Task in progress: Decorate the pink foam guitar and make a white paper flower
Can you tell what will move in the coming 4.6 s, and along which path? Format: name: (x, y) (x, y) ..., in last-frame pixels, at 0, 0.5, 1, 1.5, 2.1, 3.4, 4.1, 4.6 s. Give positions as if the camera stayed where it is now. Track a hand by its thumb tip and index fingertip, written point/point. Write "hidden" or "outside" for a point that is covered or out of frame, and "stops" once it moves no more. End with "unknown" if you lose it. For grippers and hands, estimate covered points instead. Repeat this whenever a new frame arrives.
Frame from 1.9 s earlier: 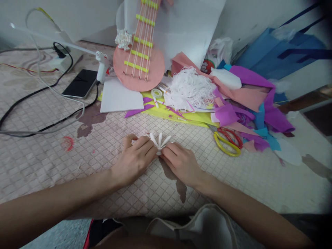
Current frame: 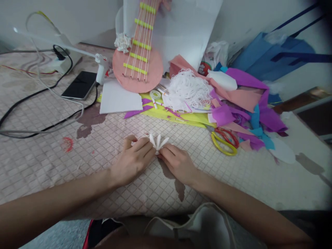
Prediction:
right hand: (161, 155)/(161, 158) (161, 152)/(160, 156) (162, 155)/(162, 159) (162, 155)/(161, 159) (161, 157)/(163, 159) (160, 157)/(161, 159) (160, 158)/(161, 161) (168, 157)/(171, 159)

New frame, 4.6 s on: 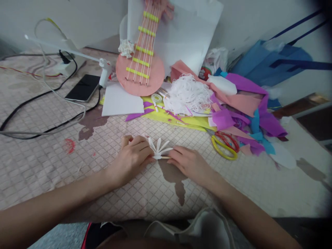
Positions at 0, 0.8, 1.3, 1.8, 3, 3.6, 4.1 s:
white paper flower: (158, 149) (159, 150) (157, 147) (158, 146) (159, 142) stops
thin wooden stick: hidden (174, 143) (172, 144) (171, 145) (166, 147) (164, 155) (164, 155)
left hand: (155, 157)/(151, 158) (154, 157)/(152, 157) (150, 149)/(151, 149) (152, 154)/(151, 139) (162, 162)/(162, 155) (159, 160)/(161, 155) (157, 160)/(159, 156)
right hand: (169, 161)/(172, 162) (174, 145)/(169, 141) (171, 151)/(176, 154) (169, 151)/(173, 152) (167, 157)/(163, 157) stops

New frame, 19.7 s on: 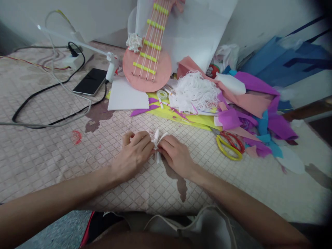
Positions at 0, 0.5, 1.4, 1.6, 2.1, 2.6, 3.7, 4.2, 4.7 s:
right hand: (159, 149)/(158, 151) (162, 150)/(159, 152) (160, 151)/(161, 154) (160, 152)/(161, 156) (161, 152)/(159, 151) (161, 150)/(159, 152) (162, 151)/(159, 151) (164, 151)/(160, 150) (181, 147)/(179, 148)

